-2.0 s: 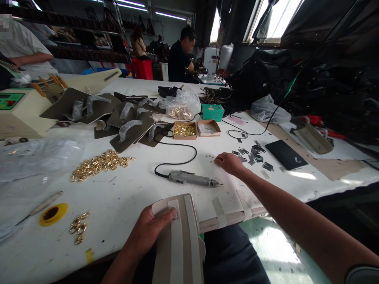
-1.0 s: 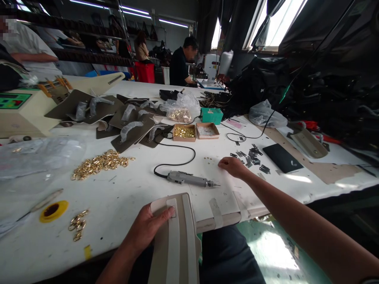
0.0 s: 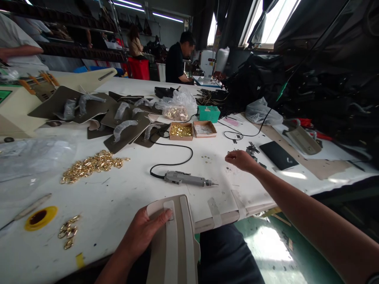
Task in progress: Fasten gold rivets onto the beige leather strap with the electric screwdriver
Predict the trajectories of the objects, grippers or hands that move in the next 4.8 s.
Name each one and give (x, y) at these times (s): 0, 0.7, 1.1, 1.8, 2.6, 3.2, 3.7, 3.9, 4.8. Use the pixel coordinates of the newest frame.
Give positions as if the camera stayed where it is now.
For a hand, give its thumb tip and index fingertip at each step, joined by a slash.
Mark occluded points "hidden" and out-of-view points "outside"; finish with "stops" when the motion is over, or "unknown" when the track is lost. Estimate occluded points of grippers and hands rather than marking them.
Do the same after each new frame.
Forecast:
right hand: (227, 160)/(226, 162) (234, 167)/(233, 169) (247, 180)/(247, 180) (218, 161)/(217, 164) (209, 156)/(210, 158) (232, 165)/(230, 164) (230, 166)/(230, 167) (230, 166)/(229, 167) (209, 157)/(211, 157)

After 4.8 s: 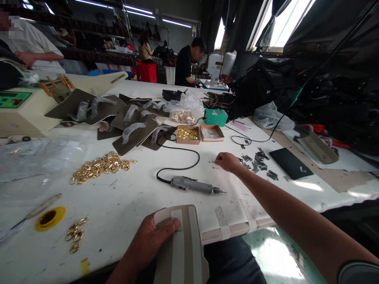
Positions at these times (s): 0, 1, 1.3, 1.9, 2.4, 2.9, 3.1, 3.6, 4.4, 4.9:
beige leather panel with strap: (181, 256) (183, 254) (184, 250) (183, 248) (182, 247) (182, 250) (182, 251) stops
right hand: (216, 162)/(218, 163) (244, 171)/(242, 171) (243, 171)/(241, 170) (239, 167)/(234, 165) (215, 167)/(213, 168) (214, 167)/(214, 167) (214, 165)/(214, 168) (243, 174)/(239, 173) (217, 167)/(215, 167) (214, 167)/(214, 166)

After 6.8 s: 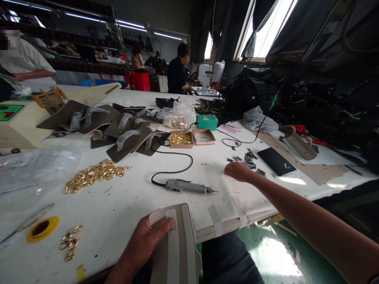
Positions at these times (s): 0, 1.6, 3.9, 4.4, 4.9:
beige leather panel with strap: (175, 254) hidden hidden hidden (175, 237)
right hand: (227, 173)/(226, 175) (205, 159)/(206, 161) (204, 162)/(204, 163) (228, 176)/(225, 174) (226, 172)/(225, 174)

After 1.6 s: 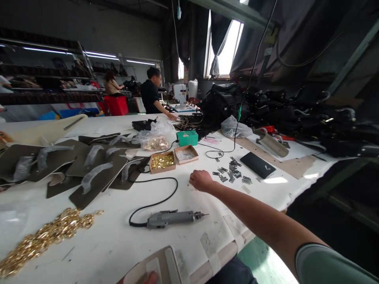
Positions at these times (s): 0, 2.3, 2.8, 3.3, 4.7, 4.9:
right hand: (191, 180)/(193, 181) (191, 183)/(191, 183) (217, 193)/(214, 192) (215, 189)/(214, 191) (191, 181)/(191, 183) (203, 183)/(202, 184)

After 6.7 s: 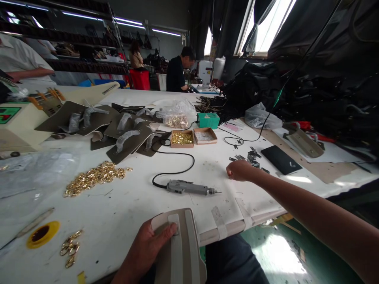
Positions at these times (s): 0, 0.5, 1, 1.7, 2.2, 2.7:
right hand: (233, 178)/(230, 178) (233, 178)/(230, 178) (224, 170)/(220, 170) (204, 164)/(204, 165) (205, 164)/(204, 164) (204, 161)/(205, 164)

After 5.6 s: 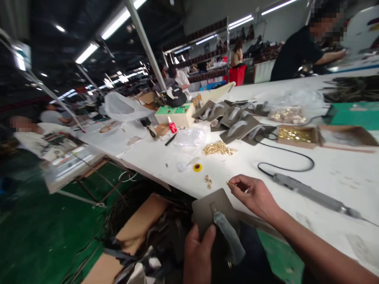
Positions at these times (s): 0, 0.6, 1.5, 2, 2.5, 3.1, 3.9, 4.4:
beige leather panel with strap: (217, 233) (294, 245) hidden hidden (367, 280) outside (323, 258) (310, 253)
small gold rivet: (228, 183) (315, 235) (306, 232) hidden hidden hidden hidden hidden
left hand: (216, 227)/(216, 217) (301, 255)/(284, 229) unknown
right hand: (231, 189)/(231, 194) (327, 246)/(321, 247) (312, 241)/(309, 241) unknown

